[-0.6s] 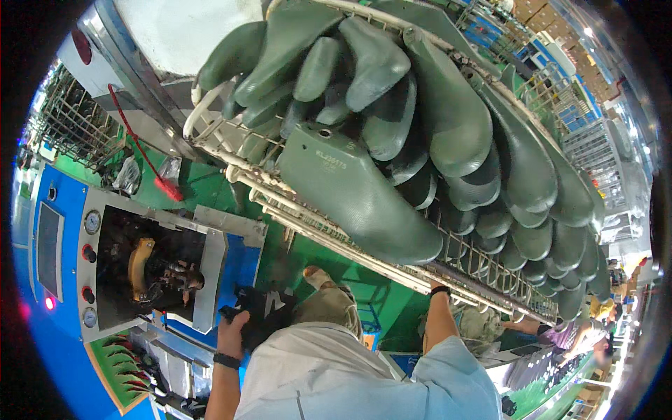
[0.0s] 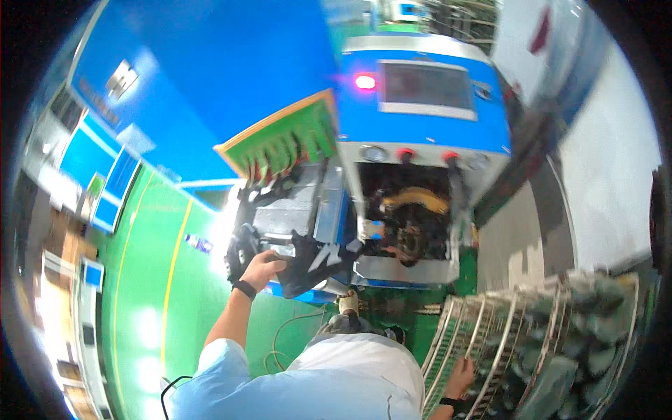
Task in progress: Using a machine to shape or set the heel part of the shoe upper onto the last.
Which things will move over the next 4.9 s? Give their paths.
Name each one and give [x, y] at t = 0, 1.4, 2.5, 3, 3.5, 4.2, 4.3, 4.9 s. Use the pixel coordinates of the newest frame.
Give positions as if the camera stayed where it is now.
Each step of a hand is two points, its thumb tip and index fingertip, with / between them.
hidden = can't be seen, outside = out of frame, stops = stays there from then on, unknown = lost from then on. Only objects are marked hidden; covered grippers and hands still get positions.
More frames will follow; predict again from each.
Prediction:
black sneaker with white side stripes: [315, 264] [278, 251] stops
black sneaker with white side stripes: hidden [304, 180] [430, 300] [439, 257] [434, 238] [430, 280] [425, 287] [356, 292]
green plastic shoe last: hidden [300, 182] [408, 270] [426, 239] [428, 236] [431, 232] [427, 237] [420, 250]
left hand: [287, 265]/[287, 265] [290, 191]/[293, 198] [397, 304]/[386, 311] [384, 275]/[386, 289] [391, 259]/[388, 271] [399, 270]/[406, 293] [399, 272]/[407, 299] [358, 285]/[358, 286]
right hand: [462, 362]/[465, 360] [369, 146]/[371, 123] [445, 272]/[427, 264] [450, 245]/[466, 225] [423, 226]/[438, 199] [411, 297]/[428, 280] [411, 306]/[421, 292] [407, 271]/[413, 262]

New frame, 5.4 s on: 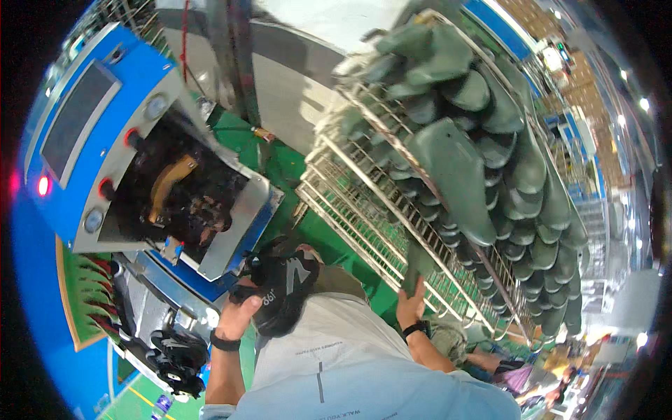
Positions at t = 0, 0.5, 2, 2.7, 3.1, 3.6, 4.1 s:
black sneaker with white side stripes: [183, 346] [183, 346] [262, 414] hidden hidden hidden hidden
black sneaker with white side stripes: [281, 291] [315, 266] [263, 392] hidden hidden hidden hidden
left hand: [258, 299]/[254, 288] [298, 264]/[292, 264] [289, 397]/[286, 401] outside [319, 342]/[322, 341] [326, 357]/[324, 359] [319, 357]/[322, 356]
right hand: [402, 292]/[422, 277] [449, 281]/[447, 282] [271, 214]/[272, 212] [293, 211]/[284, 207] [305, 237]/[308, 235] [300, 239]/[301, 239] [269, 260]/[277, 259]

